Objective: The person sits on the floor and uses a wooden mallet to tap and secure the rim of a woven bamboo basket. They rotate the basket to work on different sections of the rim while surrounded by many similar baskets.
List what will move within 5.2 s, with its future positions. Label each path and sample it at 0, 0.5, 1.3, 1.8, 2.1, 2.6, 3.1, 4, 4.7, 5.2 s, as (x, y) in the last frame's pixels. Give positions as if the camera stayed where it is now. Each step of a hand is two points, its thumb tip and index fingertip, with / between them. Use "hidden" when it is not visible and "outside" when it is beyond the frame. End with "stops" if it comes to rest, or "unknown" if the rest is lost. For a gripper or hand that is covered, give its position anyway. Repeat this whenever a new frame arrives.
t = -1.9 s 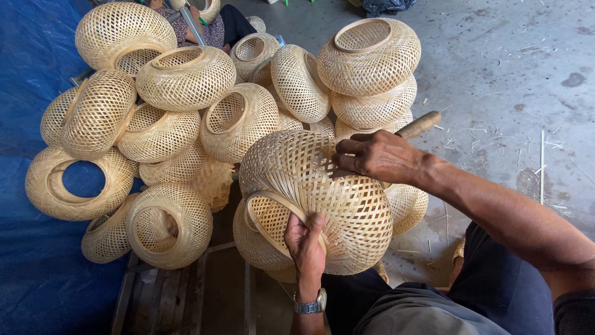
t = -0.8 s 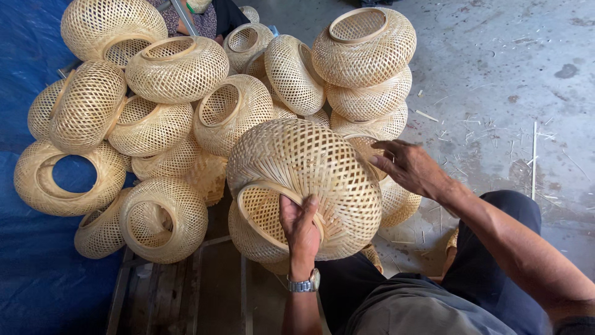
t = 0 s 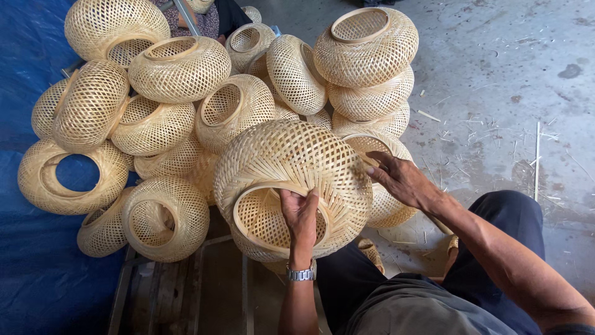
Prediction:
round woven bamboo basket: (293, 190) (288, 191) (286, 197) (288, 196) (298, 185) (304, 186) (304, 186) (308, 186) stops
knife with long wooden handle: (416, 197) (404, 220) (389, 213) (417, 181) (418, 156) (405, 144) (403, 144) (403, 149) (386, 141) (385, 146)
left hand: (315, 192)/(295, 172) (319, 190)/(289, 170) (306, 189)/(286, 175) (306, 191)/(287, 174) (316, 195)/(309, 178) (326, 198)/(321, 186) (327, 198)/(322, 187) (321, 193)/(316, 181) (312, 192)/(317, 180) (320, 192)/(318, 179)
right hand: (366, 168)/(367, 154) (356, 200)/(354, 171) (329, 195)/(324, 170) (375, 171)/(366, 152) (354, 187)/(331, 154) (346, 184)/(314, 157) (345, 184)/(322, 168) (351, 178)/(335, 162) (339, 197)/(319, 183) (340, 198)/(322, 187)

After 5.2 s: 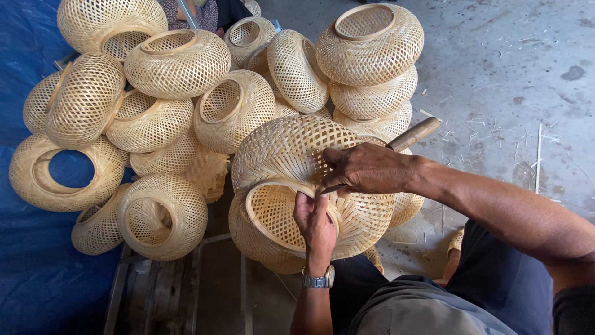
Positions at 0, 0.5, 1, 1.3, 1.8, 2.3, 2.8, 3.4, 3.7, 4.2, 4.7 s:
knife with long wooden handle: (390, 148) (430, 178) (410, 185) (401, 162) (396, 157) (395, 156) (397, 169) (397, 153) (428, 157) (421, 152) (415, 147)
left hand: (322, 193)/(320, 181) (315, 186)/(311, 177) (324, 186)/(313, 171) (325, 188)/(317, 172) (323, 188)/(318, 177) (324, 189)/(316, 176) (329, 194)/(309, 172) (332, 195)/(314, 173) (326, 195)/(307, 174) (332, 195)/(313, 175) (332, 195)/(315, 173)
right hand: (342, 200)/(325, 189) (384, 151)/(383, 139) (354, 207)/(342, 190) (352, 205)/(333, 188) (351, 207)/(321, 187) (349, 207)/(323, 186) (353, 189)/(337, 166) (350, 198)/(342, 176) (364, 178)/(350, 145) (358, 193)/(330, 167) (369, 185)/(338, 175)

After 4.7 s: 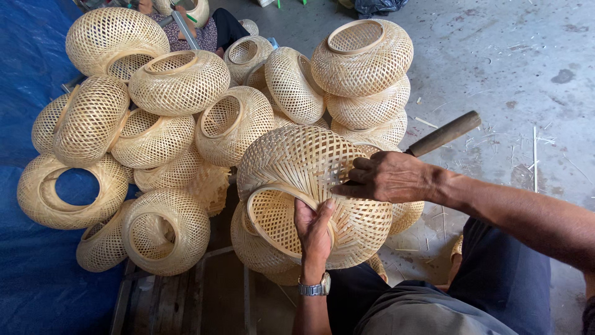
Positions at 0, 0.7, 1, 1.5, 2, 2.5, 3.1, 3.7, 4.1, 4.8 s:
round woven bamboo basket: (313, 196) (322, 197) (320, 196) (303, 200) (305, 200) (305, 200) (302, 194) (302, 196) (302, 197) (286, 199)
knife with long wooden handle: (407, 154) (426, 183) (420, 171) (420, 196) (420, 195) (436, 179) (417, 195) (410, 189) (409, 197) (428, 266)
left hand: (330, 203)/(313, 183) (309, 197)/(314, 199) (304, 191)/(299, 177) (305, 189)/(294, 170) (307, 192)/(299, 175) (303, 193)/(296, 178) (305, 196)/(296, 177) (307, 193)/(307, 188) (318, 204)/(300, 184) (297, 192)/(276, 177)
right hand: (365, 192)/(334, 183) (367, 168)/(366, 141) (377, 163)/(373, 141) (359, 200)/(351, 163) (355, 203)/(341, 168) (375, 163)/(367, 141) (355, 197)/(341, 169) (342, 200)/(326, 171) (371, 169)/(366, 156) (402, 225)/(392, 225)

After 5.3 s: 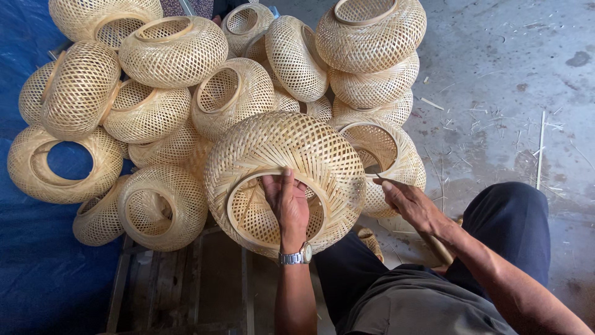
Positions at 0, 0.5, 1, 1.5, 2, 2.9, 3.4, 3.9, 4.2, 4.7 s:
round woven bamboo basket: (284, 183) (289, 181) (290, 182) (290, 181) (294, 181) (292, 180) (291, 181) (291, 181) (289, 184) (308, 178)
knife with long wooden handle: (417, 223) (403, 207) (389, 224) (381, 227) (383, 231) (381, 228) (372, 226) (378, 210) (380, 162) (383, 146)
left hand: (287, 173)/(272, 159) (301, 179)/(287, 165) (316, 185)/(283, 166) (321, 188)/(287, 168) (327, 187)/(293, 167) (320, 188)/(293, 168) (319, 187)/(293, 169) (320, 189)/(292, 169) (318, 188)/(291, 169) (323, 188)/(310, 166)
right hand: (387, 186)/(377, 181) (366, 187)/(360, 172) (349, 196)/(354, 208) (345, 195)/(336, 190) (344, 195)/(347, 202) (345, 197)/(336, 190) (340, 213)/(326, 180) (346, 198)/(335, 173) (347, 182)/(319, 168) (352, 196)/(323, 172)

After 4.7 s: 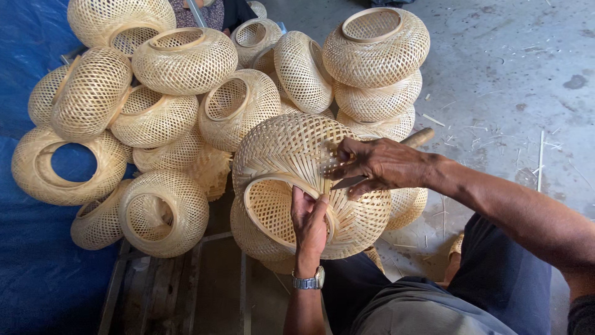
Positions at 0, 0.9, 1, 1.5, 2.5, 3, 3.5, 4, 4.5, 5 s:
knife with long wooden handle: (386, 156) (382, 153) (379, 156) (387, 149) (387, 156) (383, 159) (398, 155) (428, 154) (419, 163) (407, 223)
left hand: (325, 196)/(313, 174) (323, 200)/(305, 172) (320, 200)/(302, 172) (324, 197)/(313, 175) (328, 195)/(324, 180) (326, 194)/(323, 180) (332, 197)/(318, 178) (331, 197)/(313, 177) (330, 199)/(313, 182) (333, 204)/(304, 181)
right hand: (355, 205)/(327, 180) (354, 203)/(322, 183) (352, 204)/(323, 183) (354, 194)/(332, 185) (352, 201)/(331, 182) (350, 200)/(329, 186) (351, 172)/(338, 156) (372, 153)/(357, 136) (369, 167)/(354, 146) (371, 218)/(366, 176)

